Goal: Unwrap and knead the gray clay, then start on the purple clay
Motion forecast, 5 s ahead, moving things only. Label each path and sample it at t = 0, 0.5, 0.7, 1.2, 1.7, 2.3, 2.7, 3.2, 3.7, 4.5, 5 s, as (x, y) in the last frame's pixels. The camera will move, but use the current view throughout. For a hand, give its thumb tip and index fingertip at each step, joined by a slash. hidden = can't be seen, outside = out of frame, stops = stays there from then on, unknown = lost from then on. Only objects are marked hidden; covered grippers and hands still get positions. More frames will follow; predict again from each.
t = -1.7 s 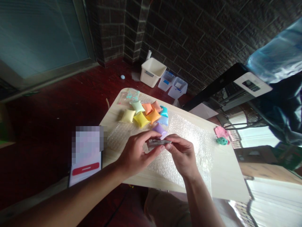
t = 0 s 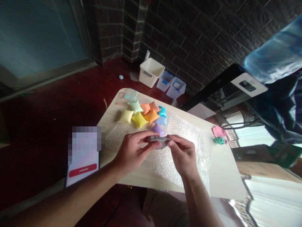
gray clay: (160, 141) (164, 142) (164, 143) (162, 143) (160, 142) (161, 143) (163, 142) (161, 141) (162, 143) (161, 147) (158, 139)
left hand: (162, 144)/(161, 134) (162, 146)/(162, 139) (161, 145)/(162, 139) (160, 143)/(160, 141) (161, 144)/(160, 142) (160, 145)/(160, 141) (160, 144)/(160, 141) (162, 146)/(160, 139) (162, 146)/(161, 142) (160, 143)/(158, 144) (161, 141)/(161, 138)
right hand: (168, 143)/(170, 137) (164, 145)/(165, 141) (163, 146)/(164, 139) (162, 146)/(162, 140) (163, 144)/(163, 136) (163, 144)/(163, 137) (166, 142)/(167, 136) (164, 141)/(164, 138) (166, 140)/(165, 137) (161, 141)/(161, 140) (165, 138)/(165, 138)

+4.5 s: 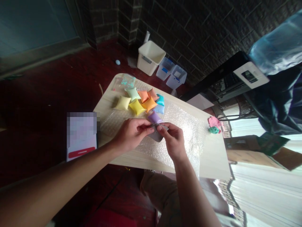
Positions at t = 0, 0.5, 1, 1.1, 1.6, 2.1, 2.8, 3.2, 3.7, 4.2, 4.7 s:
gray clay: (158, 132) (155, 126) (153, 126) (153, 127) (151, 127) (150, 126) (152, 127) (151, 127) (153, 127) (153, 128) (155, 128)
left hand: (156, 129)/(155, 130) (157, 127)/(158, 125) (153, 122)/(154, 123) (152, 122)/(156, 120) (151, 121)/(157, 114) (158, 134)/(160, 121) (156, 128)/(160, 125) (158, 131)/(158, 123) (159, 132)/(158, 129) stops
right hand: (158, 127)/(158, 126) (162, 124)/(162, 124) (161, 125)/(157, 127) (160, 126)/(157, 129) (158, 128)/(154, 131) (158, 129)/(155, 131) (157, 127)/(159, 119) (157, 128)/(158, 122) (158, 127)/(161, 122) (159, 127)/(159, 126) (157, 128)/(156, 126)

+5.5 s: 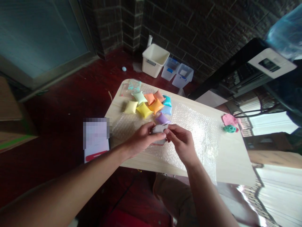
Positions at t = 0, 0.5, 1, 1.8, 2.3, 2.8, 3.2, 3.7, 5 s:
gray clay: (160, 132) (158, 130) (157, 132) (157, 133) (157, 133) (156, 131) (160, 134) (162, 132) (166, 134)
left hand: (167, 134)/(165, 131) (165, 136)/(165, 132) (162, 135)/(162, 130) (161, 137)/(161, 131) (161, 138)/(163, 131) (162, 139)/(164, 134) (168, 137)/(167, 129) (167, 132)/(164, 131) (164, 131)/(164, 125)
right hand: (165, 131)/(164, 130) (164, 131)/(164, 125) (163, 132)/(163, 124) (162, 132)/(162, 127) (163, 131)/(162, 127) (164, 132)/(163, 128) (166, 130)/(166, 127) (165, 130)/(165, 133) (172, 137)/(170, 123)

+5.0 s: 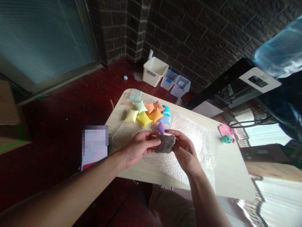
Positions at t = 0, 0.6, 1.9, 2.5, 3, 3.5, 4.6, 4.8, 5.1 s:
gray clay: (165, 144) (162, 140) (162, 136) (164, 137) (163, 137) (161, 136) (163, 140) stops
left hand: (163, 140)/(163, 135) (164, 143)/(162, 140) (164, 138)/(162, 130) (164, 138)/(162, 132) (165, 138)/(162, 132) (165, 143)/(161, 130) (166, 146)/(163, 144) (166, 145)/(164, 141) (166, 147)/(164, 137)
right hand: (171, 147)/(169, 133) (162, 143)/(163, 139) (168, 140)/(168, 127) (164, 143)/(164, 136) (169, 136)/(166, 136) (160, 144)/(160, 138) (165, 138)/(163, 133) (164, 139)/(163, 139) (166, 137)/(165, 131)

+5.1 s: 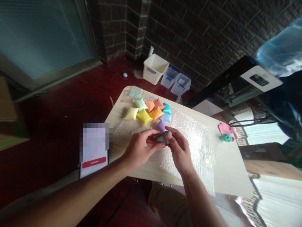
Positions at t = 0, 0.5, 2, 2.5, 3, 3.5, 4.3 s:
left hand: (167, 145)/(164, 136) (168, 146)/(165, 132) (165, 141)/(164, 138) (166, 142)/(163, 135) (166, 147)/(164, 148) (164, 140)/(163, 145) (158, 132)/(160, 140)
right hand: (168, 135)/(166, 129) (167, 138)/(167, 133) (164, 140)/(164, 135) (167, 137)/(166, 136) (165, 139)/(164, 136) (164, 137)/(164, 138) (161, 132)/(155, 134)

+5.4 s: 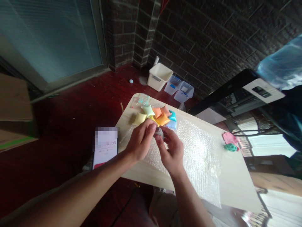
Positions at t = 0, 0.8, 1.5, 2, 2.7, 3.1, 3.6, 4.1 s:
gray clay: (159, 132) (171, 141) (172, 140) (173, 143) (166, 148) (170, 147) (167, 152) (166, 149)
left hand: (155, 124)/(158, 129) (169, 144)/(171, 146) (170, 144)/(177, 141) (170, 145)/(171, 136) (167, 154)/(172, 152) (173, 150)/(173, 153) (176, 148)/(168, 157) (168, 152)/(171, 152)
right hand: (157, 137)/(159, 128) (177, 131)/(170, 146) (181, 131)/(166, 140) (180, 131)/(169, 145) (167, 137)/(162, 146) (186, 133)/(167, 133) (173, 139)/(159, 143) (170, 139)/(160, 133)

